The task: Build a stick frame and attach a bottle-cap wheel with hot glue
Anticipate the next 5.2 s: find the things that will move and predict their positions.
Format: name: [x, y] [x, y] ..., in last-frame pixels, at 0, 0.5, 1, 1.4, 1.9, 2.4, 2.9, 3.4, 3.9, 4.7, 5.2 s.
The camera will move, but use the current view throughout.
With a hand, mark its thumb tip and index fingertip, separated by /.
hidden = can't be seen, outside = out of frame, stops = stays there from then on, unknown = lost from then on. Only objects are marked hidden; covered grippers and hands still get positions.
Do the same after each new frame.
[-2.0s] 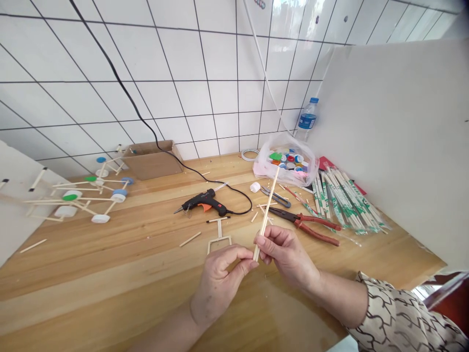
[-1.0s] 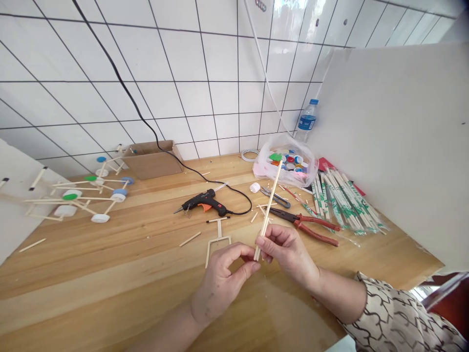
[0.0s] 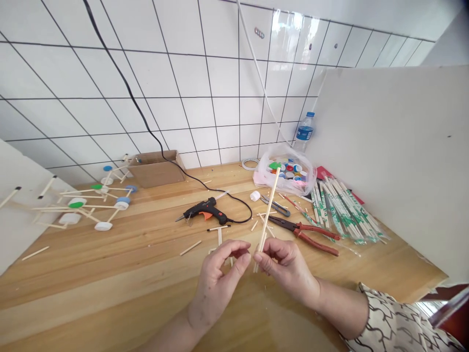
red-handled pliers: [299, 230] [299, 230] [299, 230] [299, 230] [306, 242] [277, 272] [267, 270] [264, 270] [264, 271] [265, 268] [271, 268]
wooden chopstick: [267, 218] [253, 226] [245, 229] [242, 237] [239, 238] [239, 245] [246, 252] [251, 255] stops
short wooden stick: [258, 256] [249, 261] [240, 267] hidden hidden hidden hidden hidden hidden hidden hidden
left hand: [250, 260]/[252, 252] [254, 254]/[257, 261] [248, 250]/[251, 251] [248, 248]/[248, 259] [244, 247]/[243, 257] [243, 253]/[240, 263] [248, 261]/[244, 271] [251, 263]/[248, 276] [251, 264]/[249, 276] [253, 264]/[249, 273] [256, 265]/[253, 272]
right hand: [254, 254]/[262, 268] [243, 269]/[256, 282] [255, 260]/[251, 263] [310, 240]/[307, 239] [310, 257]/[317, 266] [292, 292]/[282, 293] [283, 291]/[269, 280] [277, 294]/[266, 287] [274, 293]/[272, 302] [275, 290]/[282, 303] [280, 293]/[270, 263]

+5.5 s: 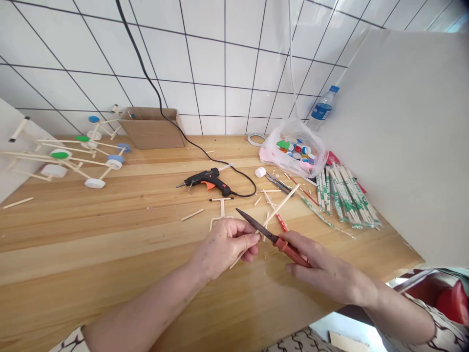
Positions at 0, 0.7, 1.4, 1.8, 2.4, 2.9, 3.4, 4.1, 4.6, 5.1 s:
red-handled pliers: [279, 242] [279, 243] [283, 244] [283, 241] [283, 241] [281, 241] [280, 243] [278, 248] [278, 249] [309, 222]
wooden chopstick: [262, 228] [263, 227] [263, 229] [260, 228] [260, 228] [259, 229] [259, 229] [258, 234] [247, 251] [250, 242]
right hand: [291, 266]/[274, 248] [297, 271]/[279, 255] [303, 274]/[276, 236] [305, 271]/[283, 256] [300, 274]/[279, 257] [291, 268]/[279, 250] [291, 267]/[278, 257] [296, 279]/[281, 267] [303, 285]/[294, 269] [306, 236]/[309, 235]

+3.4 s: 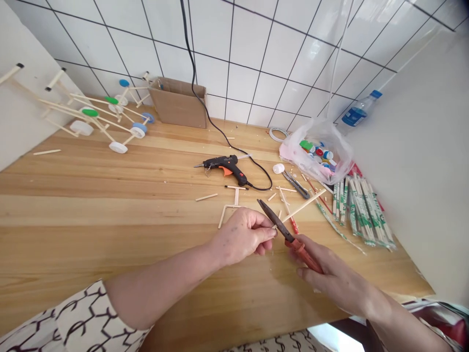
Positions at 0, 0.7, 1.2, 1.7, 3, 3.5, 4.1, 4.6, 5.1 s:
red-handled pliers: [295, 243] [290, 249] [291, 250] [325, 229] [318, 224] stops
wooden chopstick: [276, 226] [273, 230] [259, 244] [267, 237] [262, 255] [259, 248] [257, 244] stops
short wooden stick: hidden hidden hidden hidden [258, 258] [256, 250] [254, 246] stops
short wooden stick: [286, 223] [286, 223] [286, 223] [286, 223] [288, 226] [275, 224] [274, 232] [265, 239] [272, 227]
left hand: [276, 233]/[275, 244] [275, 235]/[272, 246] [274, 236]/[271, 245] [286, 227]/[282, 236] [273, 241]/[264, 242] [265, 236]/[262, 239] [262, 231]/[259, 234] stops
right hand: [304, 270]/[291, 258] [305, 283]/[291, 268] [314, 290]/[306, 272] [321, 242]/[323, 242] [282, 223]/[283, 229] [277, 233]/[277, 239] [268, 243]/[274, 246] [262, 249]/[265, 251] [271, 236]/[273, 239]

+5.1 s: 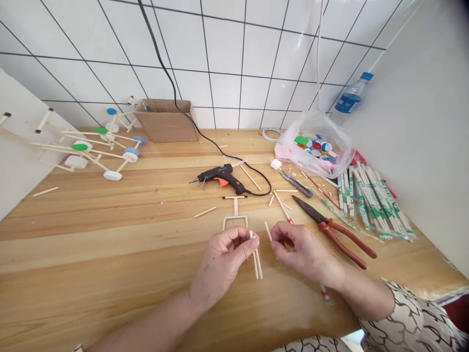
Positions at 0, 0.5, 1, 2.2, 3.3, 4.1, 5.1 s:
wooden chopstick: [258, 257] [258, 272] [262, 265] [267, 247] [261, 238] [230, 220] [235, 222]
short wooden stick: [255, 260] [251, 275] hidden [275, 240] [273, 236] [245, 202] [240, 207]
short wooden stick: [271, 240] [286, 221] [286, 221] [286, 221] [286, 221] hidden hidden
left hand: [260, 240]/[259, 246] [266, 253]/[263, 266] [266, 258]/[269, 266] [267, 254]/[265, 266] [257, 247]/[257, 255] [232, 221]/[237, 218] [235, 221]/[242, 219]
right hand: [275, 245]/[277, 249] [289, 228]/[285, 229] [260, 274]/[262, 273] [265, 250]/[265, 253] [270, 240]/[266, 245] [247, 204]/[239, 207] [241, 209]/[237, 213]

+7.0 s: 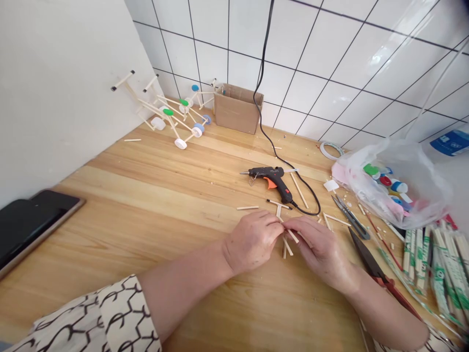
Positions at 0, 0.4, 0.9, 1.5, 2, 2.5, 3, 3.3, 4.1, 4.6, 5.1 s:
wooden chopstick: [288, 247] [288, 248] [273, 223] [279, 225] [279, 226] [282, 229] [286, 231] [287, 229] [287, 229] [286, 229] [281, 231]
short wooden stick: [293, 236] [293, 237] [290, 219] [293, 219] [292, 219] [288, 221] [289, 224] [290, 223] [287, 224] hidden hidden
right hand: [293, 233]/[281, 228] [292, 233]/[281, 229] [293, 222]/[284, 219] [294, 220]/[286, 223] [292, 220]/[284, 223] [290, 222]/[282, 226] [291, 223]/[281, 224] [291, 224]/[281, 223] [297, 230]/[285, 219] [293, 228]/[280, 218] [306, 233]/[299, 237]

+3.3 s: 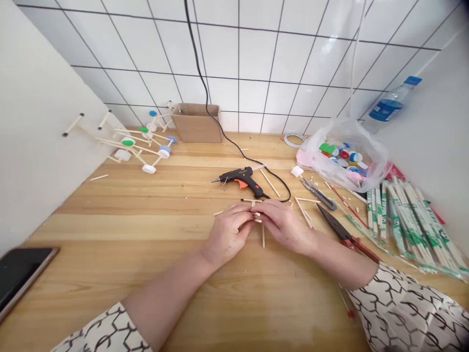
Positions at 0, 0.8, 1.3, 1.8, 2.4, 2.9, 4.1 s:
wooden chopstick: [258, 220] [259, 219] [259, 220] [255, 223] [250, 219] [255, 224] [266, 275]
short wooden stick: [257, 214] [254, 215] hidden hidden hidden hidden [290, 220]
left hand: [253, 219]/[261, 222] [252, 218]/[260, 220] [250, 219]/[258, 224] [252, 220]/[258, 222] [252, 221]/[257, 222] [251, 231]/[253, 239] [233, 242]/[235, 246]
right hand: [257, 215]/[249, 216] [261, 218]/[249, 211] [263, 217]/[250, 211] [275, 219]/[271, 224] [272, 234]/[266, 226] [275, 232]/[270, 230] [271, 247]/[266, 248]

